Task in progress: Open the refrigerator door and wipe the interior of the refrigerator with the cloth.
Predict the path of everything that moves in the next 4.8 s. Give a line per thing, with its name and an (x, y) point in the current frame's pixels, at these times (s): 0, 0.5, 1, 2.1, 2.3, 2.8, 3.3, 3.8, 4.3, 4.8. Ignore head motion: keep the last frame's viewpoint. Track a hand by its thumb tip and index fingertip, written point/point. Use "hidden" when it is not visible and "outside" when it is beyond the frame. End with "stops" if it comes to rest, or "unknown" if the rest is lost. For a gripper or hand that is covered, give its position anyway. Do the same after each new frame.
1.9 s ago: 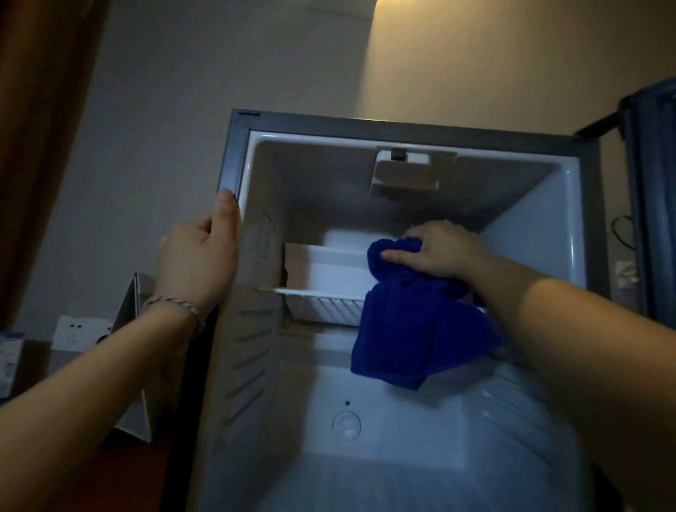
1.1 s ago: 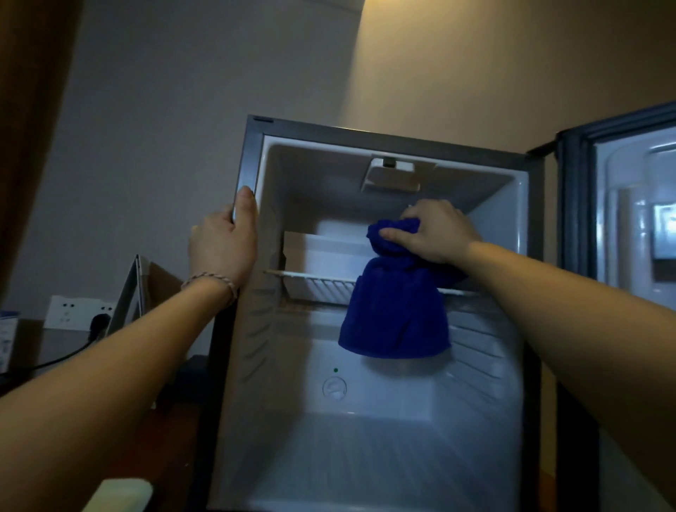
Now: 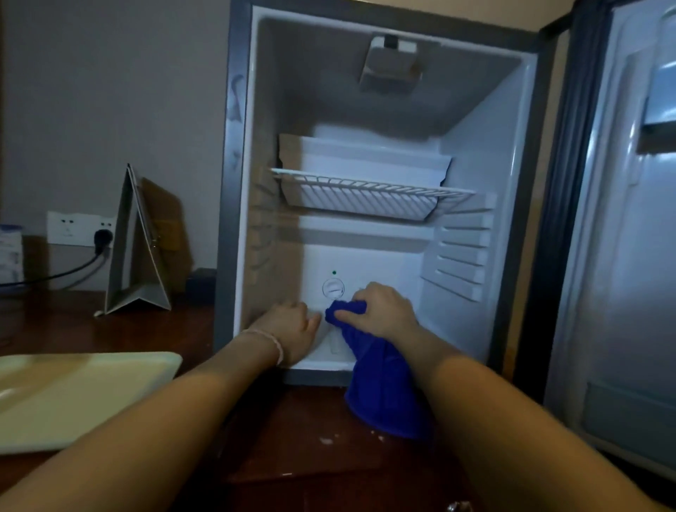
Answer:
blue cloth: (380, 375) (349, 358) (392, 349) (481, 355) (484, 354) (481, 315) (464, 324) (487, 358) (477, 351) (449, 333)
mini refrigerator door: (623, 248) (623, 248) (623, 248) outside outside outside outside outside outside outside
left hand: (315, 309)/(307, 320) (342, 319)/(322, 316) (408, 317)/(385, 289) (475, 290)/(427, 287) (470, 286)/(440, 293) (471, 218)/(462, 229) (443, 241)/(441, 244) (448, 283)/(444, 297) (435, 273)/(435, 286) (415, 264)/(415, 279)
right hand: (335, 311)/(355, 316) (322, 298)/(338, 308) (401, 299)/(418, 275) (527, 253)/(619, 176) (533, 253)/(646, 185) (529, 254)/(644, 184) (534, 252)/(644, 184) (539, 247)/(648, 185) (533, 241)/(637, 185) (537, 266)/(630, 186)

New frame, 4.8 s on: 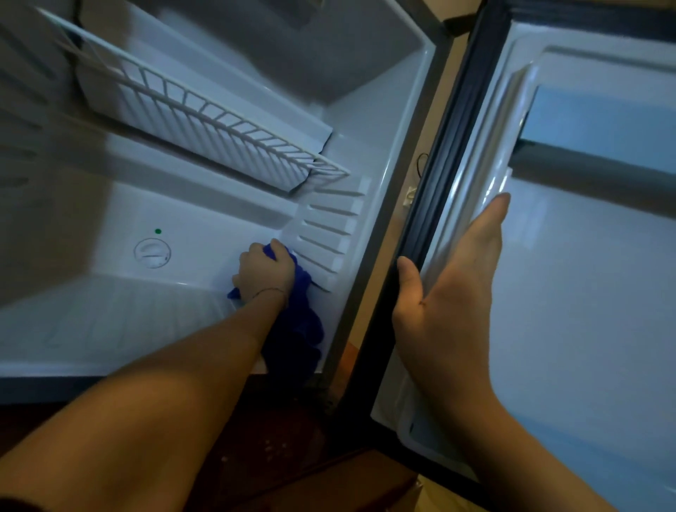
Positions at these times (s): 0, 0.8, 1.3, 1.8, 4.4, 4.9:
blue cloth: (294, 322) (309, 284) (296, 280) (294, 280) (294, 312) (303, 317)
mini refrigerator door: (570, 280) (565, 275) (561, 272) (560, 275) (552, 282) (548, 282)
left hand: (272, 241)/(268, 259) (312, 183)/(308, 193) (314, 192)/(303, 191) (322, 181)/(317, 206) (326, 222)/(324, 237) (332, 230)/(332, 242)
right hand: (399, 262)/(494, 198) (429, 274)/(511, 194) (431, 279)/(510, 200) (432, 282)/(512, 204) (429, 292)/(501, 203) (431, 292)/(502, 205)

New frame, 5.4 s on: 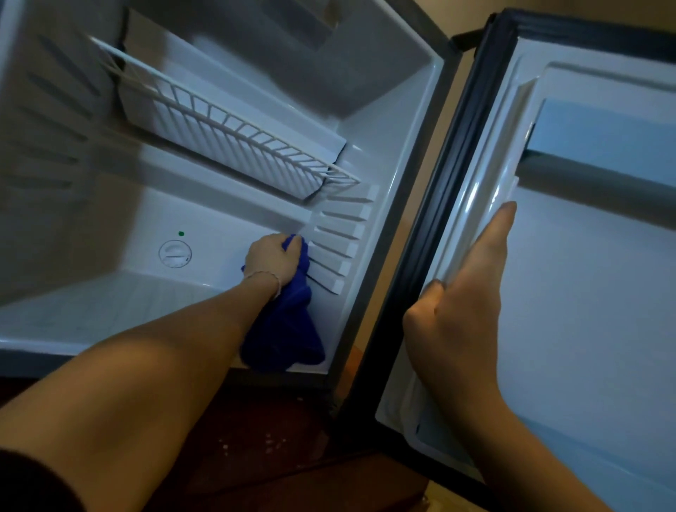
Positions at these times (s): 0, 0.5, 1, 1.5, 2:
blue cloth: (285, 315) (295, 322) (306, 343) (289, 329) (294, 346)
left hand: (295, 236)/(291, 256) (321, 241)/(318, 254) (329, 250)/(326, 268) (300, 245)/(295, 263) (316, 254)/(311, 275)

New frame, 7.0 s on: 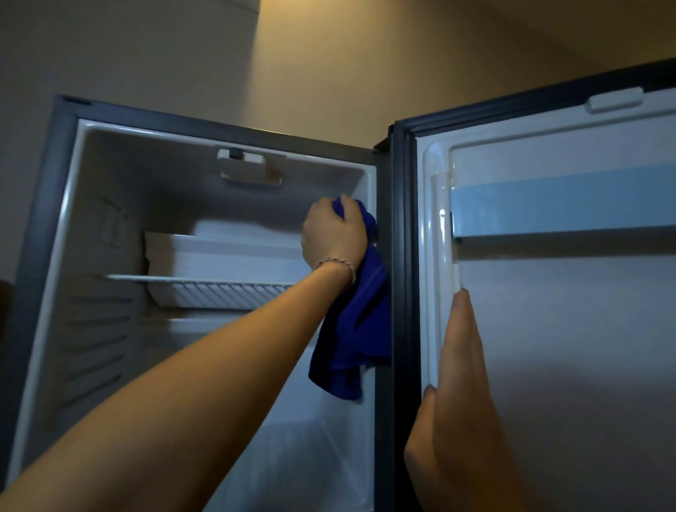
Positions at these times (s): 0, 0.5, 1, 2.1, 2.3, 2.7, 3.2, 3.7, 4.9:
blue cloth: (354, 306) (350, 294) (356, 323) (391, 449) (393, 495) (388, 255) (401, 434) outside (463, 375)
mini refrigerator door: hidden hidden (588, 323) (662, 354) (670, 361) (667, 358) (663, 355) outside (626, 338)
left hand: (337, 193)/(341, 219) (327, 196)/(328, 214) (343, 206)/(345, 234) (373, 291)/(380, 312) (373, 327)/(380, 351) (381, 107)/(386, 136) (397, 276)/(398, 282) (396, 411)/(406, 412) (453, 199)/(439, 214)

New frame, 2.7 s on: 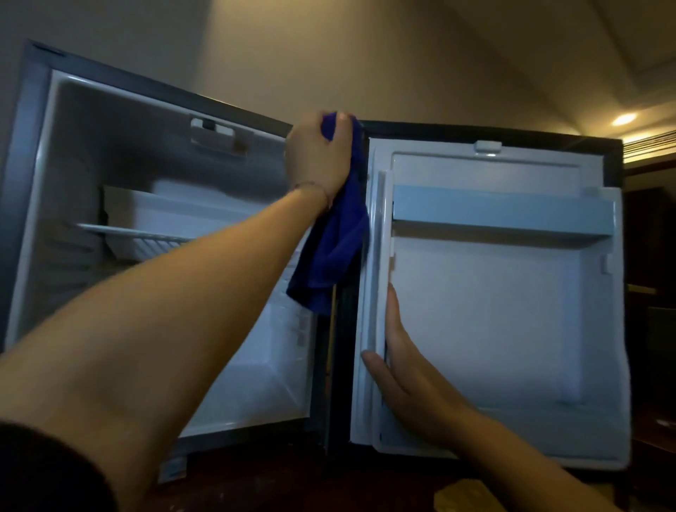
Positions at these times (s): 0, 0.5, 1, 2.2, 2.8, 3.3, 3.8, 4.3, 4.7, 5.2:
blue cloth: (336, 227) (336, 350) (333, 447) (379, 311) outside (369, 341) (363, 245) (355, 470) (356, 510) (379, 392)
left hand: (340, 112)/(342, 134) (341, 242)/(342, 247) (334, 332)/(340, 335) (383, 190)/(374, 200) (363, 390)/(361, 403) (372, 209)/(372, 222) (399, 129)/(385, 147) (350, 341)/(351, 354) (351, 367)/(350, 381) (397, 266)/(383, 267)
right hand: (360, 346)/(390, 281) (365, 339)/(389, 284) (370, 332)/(386, 285) (445, 382)/(488, 421) (465, 415)/(448, 379) (483, 457)/(456, 401) (439, 395)/(483, 437) (446, 401)/(434, 358) (442, 399)/(477, 419) (447, 398)/(481, 423)

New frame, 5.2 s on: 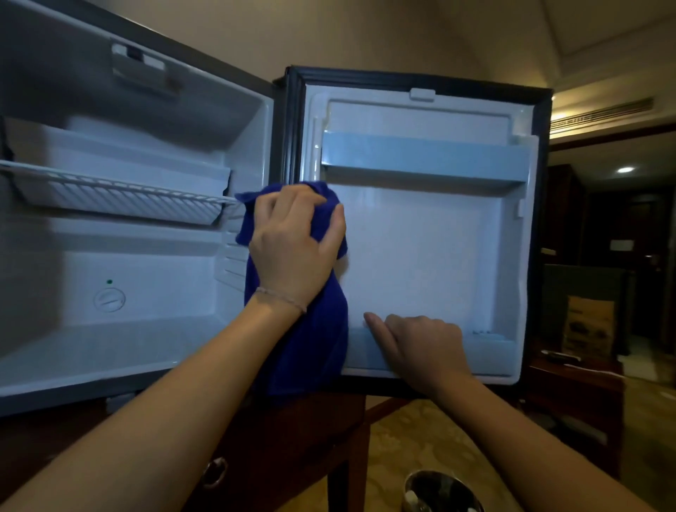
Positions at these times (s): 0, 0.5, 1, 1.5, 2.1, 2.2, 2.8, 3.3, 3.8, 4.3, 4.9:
blue cloth: (315, 317) (324, 355) (367, 371) (355, 370) (440, 357) (438, 354) (392, 425) (383, 429) (402, 410) (419, 412) (360, 408)
mini refrigerator door: (412, 232) (406, 231) (407, 227) (407, 227) (403, 224) (401, 220) (403, 223) (404, 223) (404, 222) (414, 227) (414, 229)
left hand: (331, 208)/(320, 210) (396, 275)/(383, 275) (415, 272)/(420, 287) (366, 294)/(375, 282) (340, 312)/(318, 310) (341, 318)/(319, 313) (337, 319)/(325, 317) (333, 323)/(325, 319) (333, 316)/(321, 321) (332, 228)/(293, 191) (327, 226)/(309, 189)
right hand: (371, 320)/(399, 341) (425, 301)/(434, 335) (436, 288)/(435, 274) (369, 307)/(368, 274) (445, 313)/(446, 293) (434, 315)/(431, 270) (341, 321)/(338, 315) (324, 309)/(360, 337) (379, 315)/(403, 337) (374, 319)/(404, 335) (320, 313)/(332, 320)

